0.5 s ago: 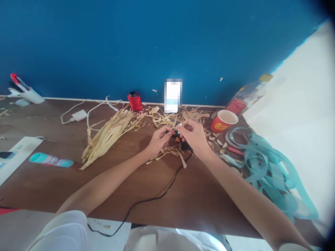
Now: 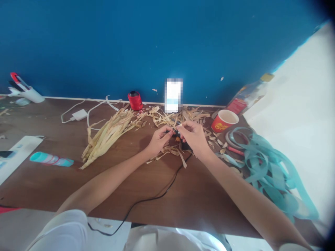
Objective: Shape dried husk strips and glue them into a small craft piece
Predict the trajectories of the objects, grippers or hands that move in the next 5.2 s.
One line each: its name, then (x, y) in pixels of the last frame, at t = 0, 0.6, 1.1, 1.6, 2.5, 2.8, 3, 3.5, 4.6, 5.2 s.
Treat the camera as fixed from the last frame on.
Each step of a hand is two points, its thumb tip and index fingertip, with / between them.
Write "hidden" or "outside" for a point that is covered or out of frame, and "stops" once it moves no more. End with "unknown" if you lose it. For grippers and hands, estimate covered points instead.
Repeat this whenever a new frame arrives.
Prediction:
right hand: (178, 127)/(181, 132) (177, 128)/(182, 134) (178, 128)/(183, 129) (179, 127)/(178, 124) (179, 128)/(177, 131) (180, 128)/(177, 131) (180, 128)/(178, 132) (181, 132)/(180, 134) (178, 129)/(177, 131) (178, 131)/(177, 130)

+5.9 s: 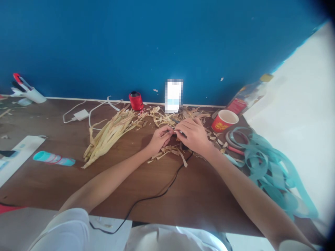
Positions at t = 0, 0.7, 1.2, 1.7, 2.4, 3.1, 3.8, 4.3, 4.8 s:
small dried husk craft piece: (174, 130) (174, 130) (174, 129) (175, 131) (171, 131) (165, 130) (158, 110) (165, 126) (167, 129)
black hot glue gun: (183, 140) (183, 140) (183, 140) (183, 140) (183, 140) (179, 133) (183, 134) stops
left hand: (173, 132)/(172, 134) (173, 132)/(173, 135) (174, 132)/(173, 135) (174, 133)/(173, 136) (174, 130)/(172, 132) (168, 128)/(169, 129) (159, 115)/(160, 115) (168, 126)/(166, 127) (170, 129)/(167, 130)
right hand: (179, 131)/(176, 132) (179, 131)/(178, 133) (180, 131)/(178, 128) (180, 132)/(178, 134) (191, 123)/(186, 122) (180, 138)/(184, 132) (183, 131)/(184, 135) (176, 146)/(182, 153) (210, 130)/(211, 129)

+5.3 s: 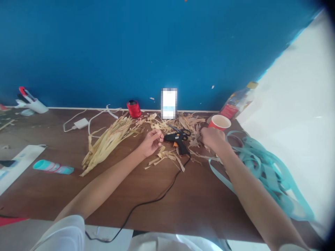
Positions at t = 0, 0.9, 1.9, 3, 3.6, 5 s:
small dried husk craft piece: (158, 132) (152, 119) (165, 135) (172, 141) stops
thin dried husk strip: hidden hidden (196, 129) (175, 138) (175, 137) (170, 139)
left hand: (162, 133)/(159, 136) (153, 132)/(152, 131) (169, 135)/(167, 136) (171, 144)/(173, 144) (171, 146)/(171, 147) (171, 144)/(169, 147)

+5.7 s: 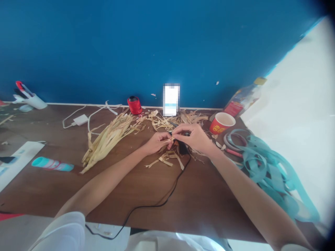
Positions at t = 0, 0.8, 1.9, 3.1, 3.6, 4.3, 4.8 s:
small dried husk craft piece: (172, 139) (171, 140) (164, 128) (169, 131) (170, 132) stops
thin dried husk strip: (172, 138) (172, 139) (171, 126) (176, 127) (178, 129) (179, 133) (179, 133)
left hand: (173, 141)/(170, 144) (173, 143)/(170, 147) (164, 130)/(164, 131) (168, 135)/(168, 136) (170, 136)/(170, 139) stops
right hand: (176, 136)/(173, 137) (175, 137)/(173, 137) (176, 131)/(177, 125) (175, 132)/(179, 120) (174, 135)/(177, 123) (175, 137)/(174, 124) (174, 137)/(174, 124)

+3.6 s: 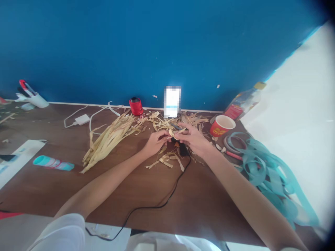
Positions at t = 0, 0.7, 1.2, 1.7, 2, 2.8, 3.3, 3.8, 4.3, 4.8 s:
right hand: (175, 136)/(178, 125) (176, 139)/(175, 125) (175, 139)/(175, 125) (174, 139)/(175, 127) (173, 138)/(175, 126) (177, 136)/(174, 137) (176, 138)/(173, 138) (174, 138)/(171, 139) stops

